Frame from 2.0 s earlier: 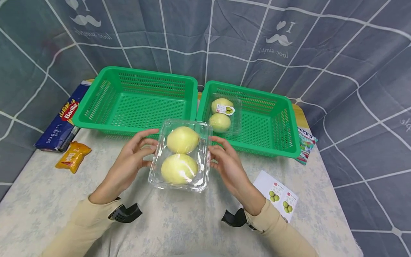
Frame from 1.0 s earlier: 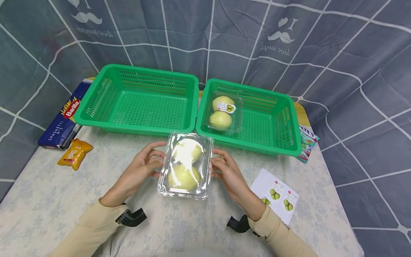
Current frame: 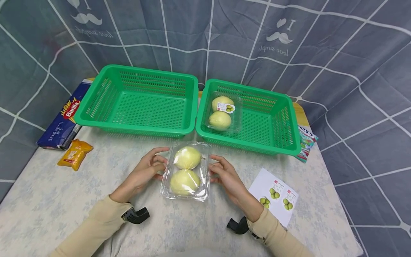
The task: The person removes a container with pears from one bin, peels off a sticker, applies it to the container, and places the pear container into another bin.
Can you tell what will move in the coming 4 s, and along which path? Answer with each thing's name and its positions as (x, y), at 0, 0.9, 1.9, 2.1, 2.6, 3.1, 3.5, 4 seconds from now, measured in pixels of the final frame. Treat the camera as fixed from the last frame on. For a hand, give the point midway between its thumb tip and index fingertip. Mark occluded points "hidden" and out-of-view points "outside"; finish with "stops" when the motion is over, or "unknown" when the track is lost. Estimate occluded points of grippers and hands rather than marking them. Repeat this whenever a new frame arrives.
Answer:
white sticker with pear picture: (263, 203) hidden (260, 207) (260, 207) (256, 190) (229, 169) (206, 161) (193, 161)
left hand: (165, 156) (163, 155) (164, 154) (164, 154) (165, 154) (168, 155) (169, 150) (173, 148)
right hand: (207, 161) (215, 174) (264, 203) (265, 202) (260, 186) (235, 166) (214, 159) (200, 157)

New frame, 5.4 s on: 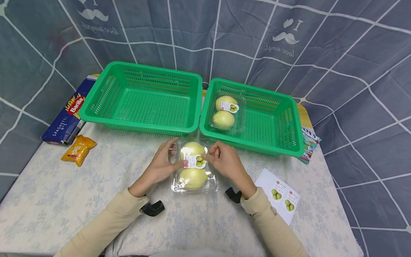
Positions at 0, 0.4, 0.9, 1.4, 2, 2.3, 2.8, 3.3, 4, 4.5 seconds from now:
clear plastic container with two pears: (194, 166) (194, 166) (194, 166) (194, 167) (194, 167) (194, 169) (199, 177) (209, 177) (231, 155) (254, 139)
white sticker with pear picture: (195, 161) (195, 161) (195, 162) (195, 162) (195, 162) (194, 165) (200, 174) (210, 173) (232, 150) (255, 134)
left hand: (179, 150) (180, 150) (177, 149) (171, 152) (172, 153) (172, 156) (177, 161) (186, 162) (203, 142) (227, 126)
right hand: (204, 156) (205, 155) (207, 155) (213, 158) (212, 161) (214, 163) (221, 172) (233, 172) (257, 148) (278, 133)

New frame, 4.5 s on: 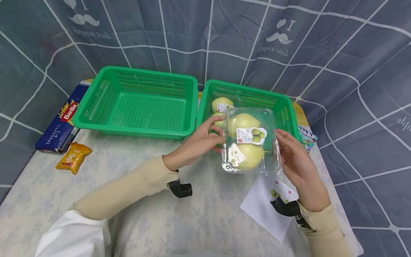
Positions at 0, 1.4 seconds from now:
clear plastic container with two pears: (250, 141) (265, 120)
white sticker with pear picture: (251, 136) (266, 113)
left hand: (224, 128) (248, 111)
right hand: (274, 133) (281, 113)

